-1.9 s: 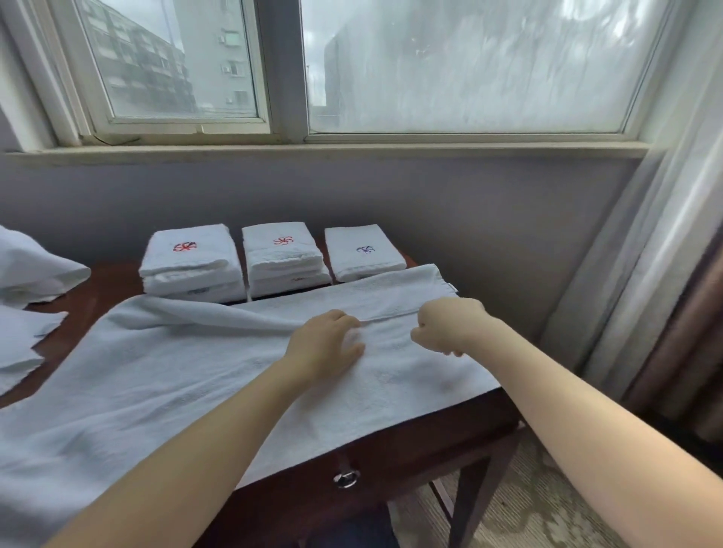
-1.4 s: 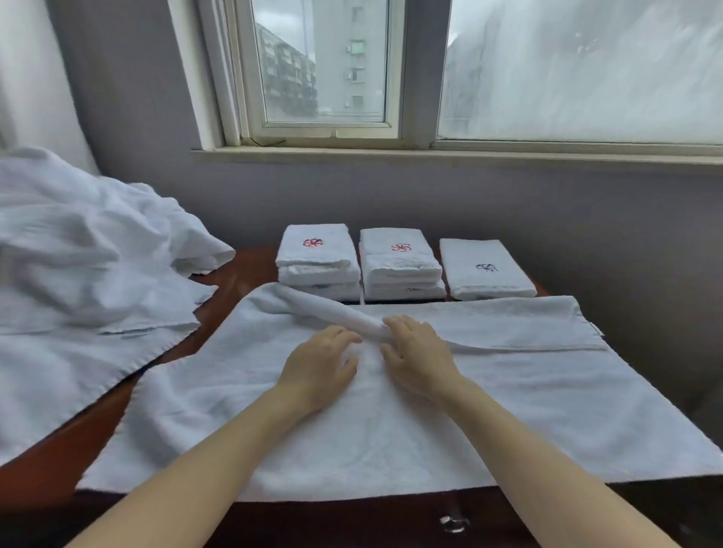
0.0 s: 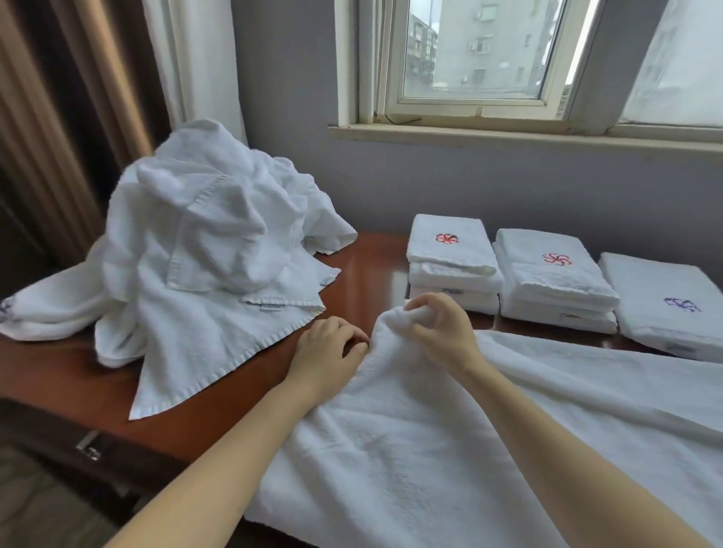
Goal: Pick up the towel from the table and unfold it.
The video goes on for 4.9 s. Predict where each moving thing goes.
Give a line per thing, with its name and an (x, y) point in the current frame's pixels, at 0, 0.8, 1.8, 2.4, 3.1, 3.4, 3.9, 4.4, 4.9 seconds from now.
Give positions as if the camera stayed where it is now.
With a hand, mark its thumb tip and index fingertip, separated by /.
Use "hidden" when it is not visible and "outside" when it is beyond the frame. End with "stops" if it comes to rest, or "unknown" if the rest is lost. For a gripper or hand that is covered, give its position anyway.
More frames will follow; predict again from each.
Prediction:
white towel with red flower logo: (497, 435) (523, 446) (485, 400) (484, 418) (537, 450) (533, 449) (552, 464) (584, 506) (611, 456)
left hand: (364, 340)/(369, 340) (395, 354)/(398, 343) (326, 299)/(328, 312) (293, 304)/(296, 295) (424, 341)/(411, 310) (419, 338)/(403, 307) (386, 457)/(396, 411) (329, 496)/(336, 482) (348, 362)/(350, 370)
right hand: (404, 321)/(404, 312) (428, 359)/(439, 346) (352, 296)/(370, 296) (345, 317)/(339, 327) (465, 356)/(475, 324) (467, 352)/(477, 322) (461, 432)/(458, 387) outside/(430, 495) (526, 428)/(529, 430)

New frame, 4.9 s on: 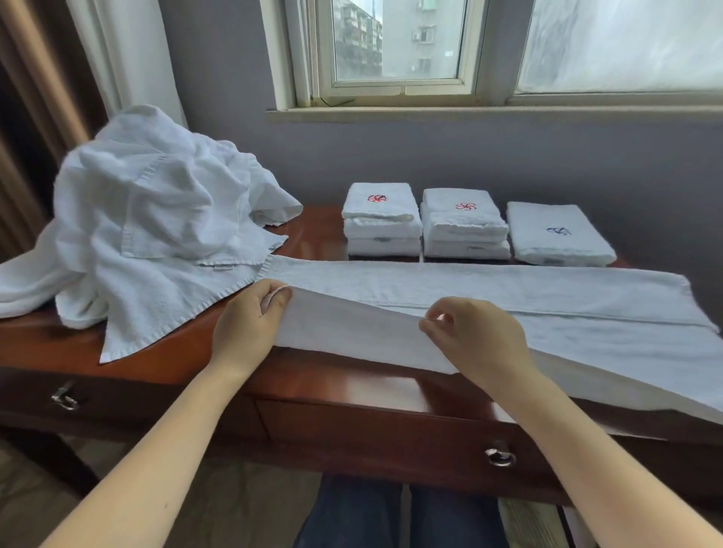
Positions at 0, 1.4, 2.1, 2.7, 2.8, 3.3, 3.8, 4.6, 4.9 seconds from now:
white towel with red flower logo: (480, 322) (428, 299) (454, 312) (466, 316) (469, 315) (497, 313) (488, 316) (458, 311) (453, 308)
left hand: (287, 288)/(289, 295) (347, 278)/(344, 259) (445, 294)/(448, 272) (570, 312)/(584, 311) (567, 315)/(584, 310) (579, 276)/(576, 280) (575, 287)/(584, 285) (433, 284)/(431, 261) (340, 282)/(337, 262)
right hand: (424, 316)/(428, 319) (412, 264)/(411, 267) (491, 281)/(488, 269) (650, 356)/(637, 339) (671, 357)/(645, 337) (713, 267)/(703, 242) (644, 289)/(628, 266) (483, 275)/(480, 251) (376, 283)/(374, 261)

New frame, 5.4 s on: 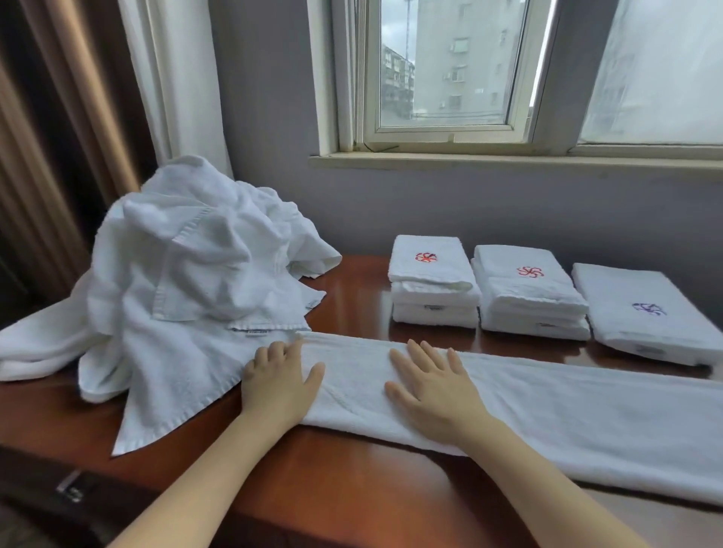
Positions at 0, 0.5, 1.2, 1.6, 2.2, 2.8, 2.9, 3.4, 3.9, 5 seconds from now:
white towel with red flower logo: (486, 407) (496, 407) (592, 424) (636, 431) (640, 430) (581, 425) (565, 422) (534, 416) (500, 406) (471, 384)
left hand: (318, 360)/(295, 335) (317, 369)/(296, 365) (486, 329)/(487, 313) (516, 333)/(522, 342) (535, 402)/(519, 359) (475, 404)/(461, 348) (457, 400)/(447, 347) (522, 401)/(516, 360) (708, 455)/(715, 433) (465, 323)/(475, 313)
right hand: (390, 379)/(391, 347) (390, 381)/(391, 348) (486, 303)/(451, 317) (545, 382)/(529, 367) (547, 388)/(554, 331) (481, 388)/(486, 351) (464, 387)/(469, 349) (559, 397)/(559, 362) outside (501, 330)/(489, 291)

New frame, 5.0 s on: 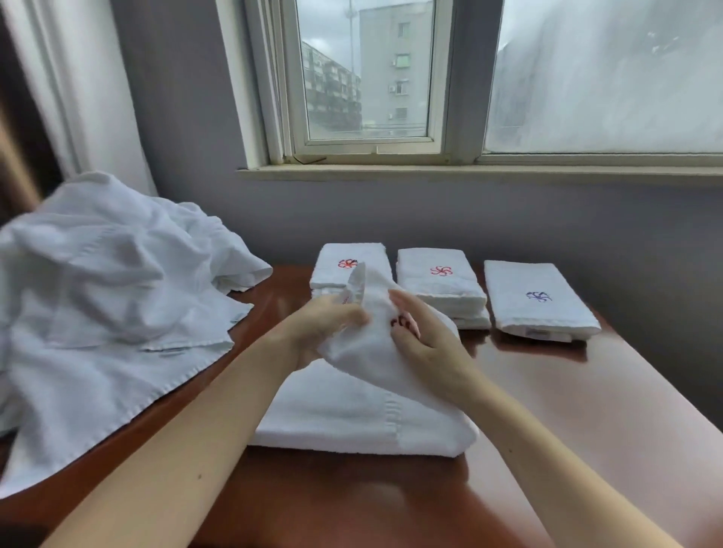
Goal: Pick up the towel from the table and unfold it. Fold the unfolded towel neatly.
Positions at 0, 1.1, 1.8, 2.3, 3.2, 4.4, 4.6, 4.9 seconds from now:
white towel with red flower logo: (373, 379) (338, 391) (346, 396) (397, 442) (433, 445) (555, 251) (548, 262) (537, 277)
left hand: (365, 323)/(376, 313) (272, 361)/(270, 303) (316, 364)/(318, 342) (375, 418)/(361, 388) (382, 418)/(401, 371) (501, 264)/(514, 218) (500, 271)/(510, 231) (492, 285)/(505, 253)
right hand: (396, 326)/(385, 291) (323, 372)/(332, 344) (349, 374)/(354, 353) (444, 401)/(459, 355) (496, 472)/(471, 384) (605, 272)/(587, 214) (596, 276)/(576, 226) (581, 293)/(564, 255)

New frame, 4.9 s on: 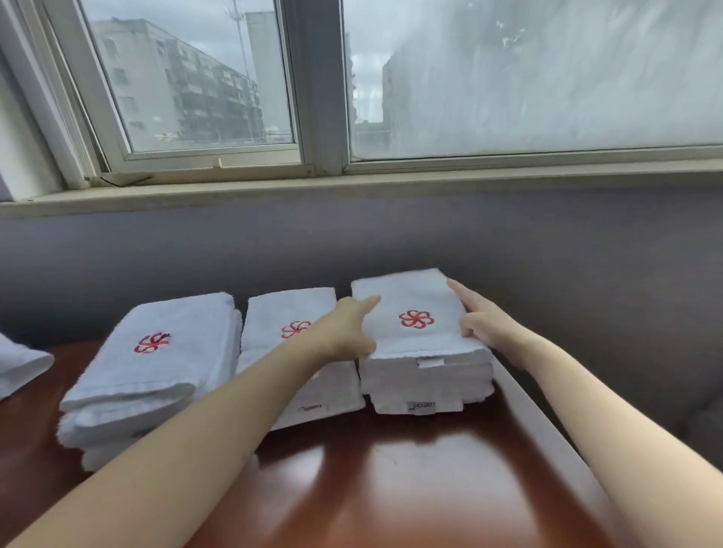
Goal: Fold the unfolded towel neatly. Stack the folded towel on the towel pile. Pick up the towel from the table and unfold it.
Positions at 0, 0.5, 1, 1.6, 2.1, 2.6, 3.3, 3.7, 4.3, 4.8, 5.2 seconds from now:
left hand: (363, 341)/(377, 291) (383, 333)/(385, 323) (173, 448)/(194, 390) outside outside outside outside outside outside outside outside/(73, 506)
right hand: (468, 333)/(446, 283) (465, 332)/(457, 300) (271, 414)/(248, 354) outside outside outside outside outside outside outside/(258, 527) (302, 544)/(304, 537)

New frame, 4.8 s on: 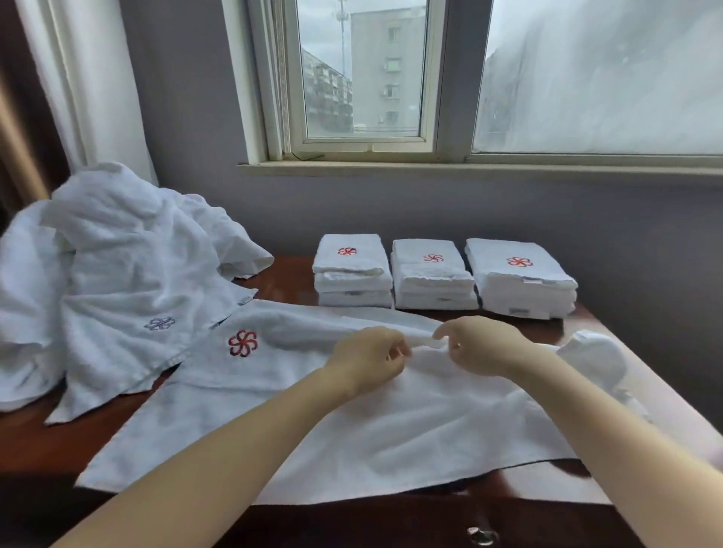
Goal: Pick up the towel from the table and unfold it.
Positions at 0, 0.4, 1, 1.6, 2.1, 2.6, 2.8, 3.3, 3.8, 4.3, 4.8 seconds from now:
white towel with red flower logo: (361, 407) (368, 407) (398, 368) (390, 359) (362, 363) (359, 376) (356, 374) (358, 370) (355, 369) (366, 372) (394, 378)
left hand: (401, 352)/(409, 353) (322, 339)/(328, 312) (299, 281)/(302, 285) (299, 323)/(287, 339) (441, 363)/(433, 352) (414, 341)/(401, 344) (466, 321)/(439, 348) (547, 322)/(528, 318) (484, 243)/(480, 262) (582, 321)/(565, 337) (598, 341)/(609, 344)
right hand: (456, 339)/(430, 330) (453, 342)/(450, 345) (513, 326)/(508, 319) (505, 381)/(503, 360) (517, 361)/(527, 338) (513, 330)/(518, 316) (554, 347)/(550, 332) (567, 304)/(542, 294) (552, 318)/(554, 319) (662, 314)/(620, 304) (640, 339)/(627, 345)

